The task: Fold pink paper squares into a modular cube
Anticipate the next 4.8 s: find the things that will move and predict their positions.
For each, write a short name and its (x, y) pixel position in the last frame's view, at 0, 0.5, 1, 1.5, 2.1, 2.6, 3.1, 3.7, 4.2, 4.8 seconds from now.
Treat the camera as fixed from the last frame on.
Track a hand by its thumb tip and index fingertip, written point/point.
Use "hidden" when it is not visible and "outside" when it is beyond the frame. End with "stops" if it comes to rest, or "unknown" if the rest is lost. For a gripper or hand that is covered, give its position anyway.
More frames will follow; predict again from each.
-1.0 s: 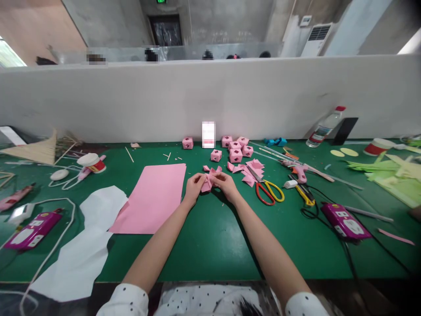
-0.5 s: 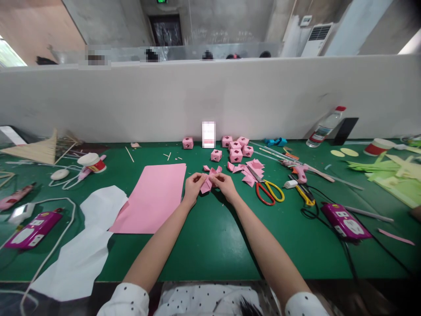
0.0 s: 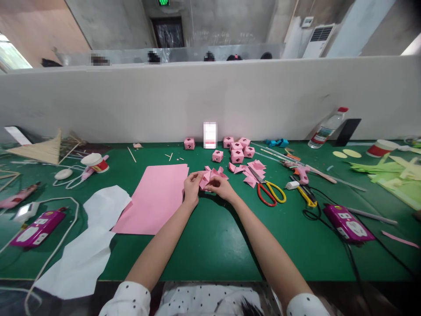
left hand: (203, 172)/(202, 173) (200, 172)/(198, 174) (214, 179)/(209, 179) (214, 178)/(214, 177) (213, 177)/(212, 176) (209, 174)/(209, 176) (209, 174)/(210, 177) (205, 174)/(203, 171) (202, 175)/(203, 170) (208, 176)/(203, 169)
right hand: (203, 189)/(207, 185) (203, 186)/(203, 180) (215, 175)/(218, 171) (215, 175)/(215, 173) (214, 174)/(215, 177) (211, 180)/(211, 172) (212, 178)/(212, 173) (215, 174)/(216, 174) (220, 172)/(222, 173) (215, 175)/(220, 176)

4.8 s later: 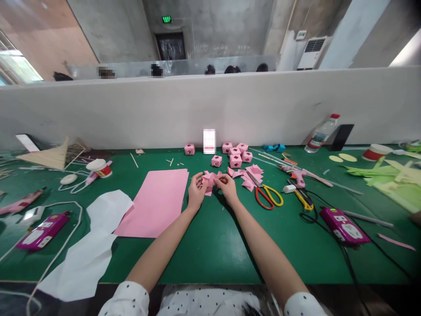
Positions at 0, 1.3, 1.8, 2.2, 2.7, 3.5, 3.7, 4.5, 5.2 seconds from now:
left hand: (207, 181)/(203, 174) (204, 178)/(203, 181) (201, 177)/(201, 180) (202, 177)/(201, 181) (204, 178)/(203, 181) (201, 177)/(201, 180) (202, 177)/(201, 179) (207, 180)/(205, 178) (210, 182)/(209, 180)
right hand: (213, 179)/(218, 180) (219, 180)/(214, 175) (222, 181)/(214, 182) (213, 187)/(206, 183) (213, 185)/(207, 178) (217, 179)/(213, 176) (216, 181)/(213, 176) (215, 179)/(213, 176) (211, 180)/(211, 178)

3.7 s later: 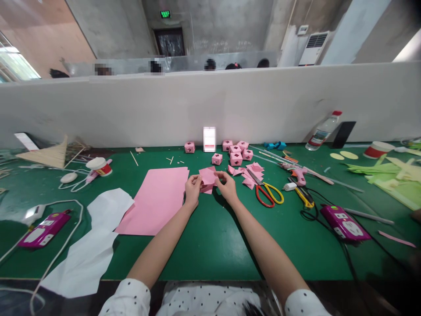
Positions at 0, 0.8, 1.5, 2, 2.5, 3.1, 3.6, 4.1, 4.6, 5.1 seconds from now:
left hand: (203, 175)/(202, 177) (208, 178)/(206, 176) (211, 180)/(210, 178) (210, 178)/(208, 175) (209, 178)/(208, 179) (203, 175)/(202, 173) (207, 178)/(204, 174) (207, 178)/(204, 174) (207, 178)/(203, 173) (208, 179)/(206, 178)

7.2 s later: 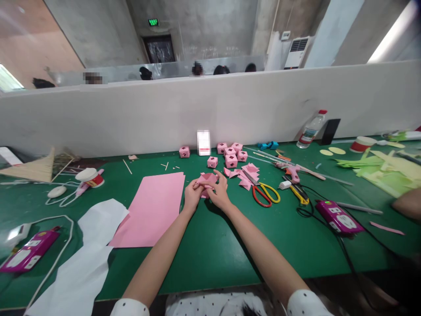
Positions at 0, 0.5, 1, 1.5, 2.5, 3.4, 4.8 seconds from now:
right hand: (209, 189)/(201, 183) (210, 183)/(208, 179) (208, 184)/(208, 182) (208, 184)/(209, 184) (209, 185)/(207, 184) (206, 186)/(206, 181) (210, 180)/(211, 184)

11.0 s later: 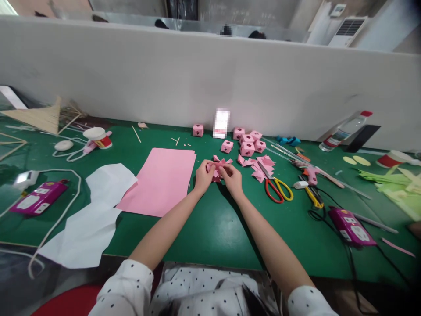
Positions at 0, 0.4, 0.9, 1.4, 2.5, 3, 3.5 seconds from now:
left hand: (214, 165)/(214, 164) (215, 166)/(216, 165) (219, 161)/(220, 160) (221, 159)/(221, 160) (221, 159)/(220, 160) (220, 159)/(219, 160) (222, 161)/(221, 160)
right hand: (220, 168)/(219, 166) (221, 168)/(220, 167) (225, 161)/(224, 162) (228, 159)/(225, 163) (225, 160)/(224, 165) (228, 159)/(225, 163) (222, 163)/(223, 165)

